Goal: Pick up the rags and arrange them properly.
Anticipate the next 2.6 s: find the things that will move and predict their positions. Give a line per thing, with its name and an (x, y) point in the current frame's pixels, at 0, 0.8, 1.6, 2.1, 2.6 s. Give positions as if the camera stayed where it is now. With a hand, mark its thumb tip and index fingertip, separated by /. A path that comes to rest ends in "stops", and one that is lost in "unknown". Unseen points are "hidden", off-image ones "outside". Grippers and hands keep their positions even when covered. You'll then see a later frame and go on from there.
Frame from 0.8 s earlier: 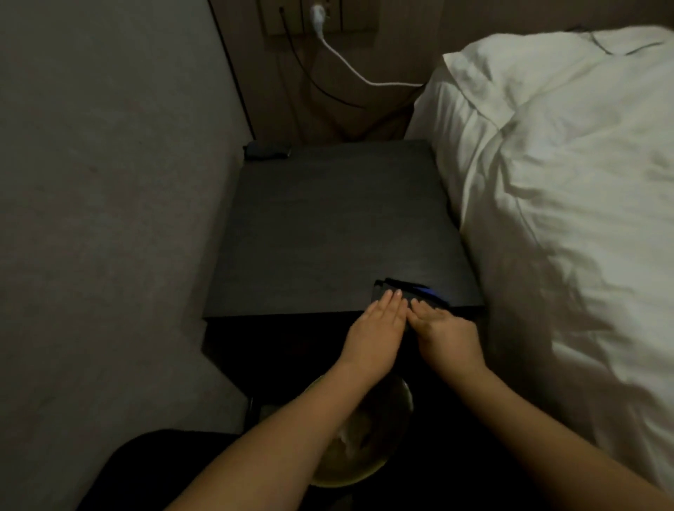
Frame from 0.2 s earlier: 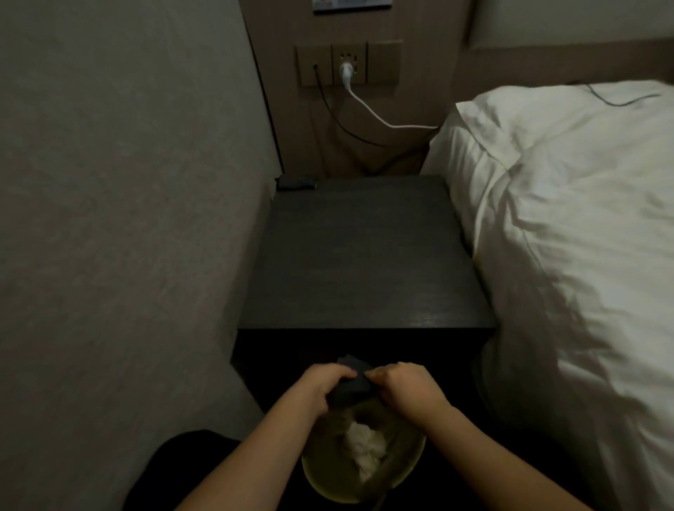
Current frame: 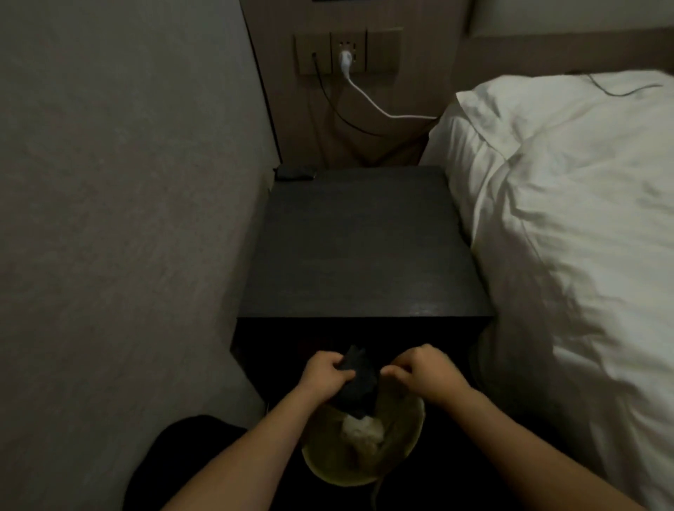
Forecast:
dark gray folded rag with black trim: (357, 381) (355, 252) (300, 199) (296, 194) (297, 191)
left hand: (352, 372)/(352, 373) (338, 247)/(344, 240) (283, 185)/(274, 186) (273, 187)/(272, 186) (295, 195)/(287, 182)
right hand: (379, 368)/(388, 370) (369, 249)/(365, 246) (311, 192)/(315, 188) (312, 183)/(318, 184) (308, 193)/(307, 187)

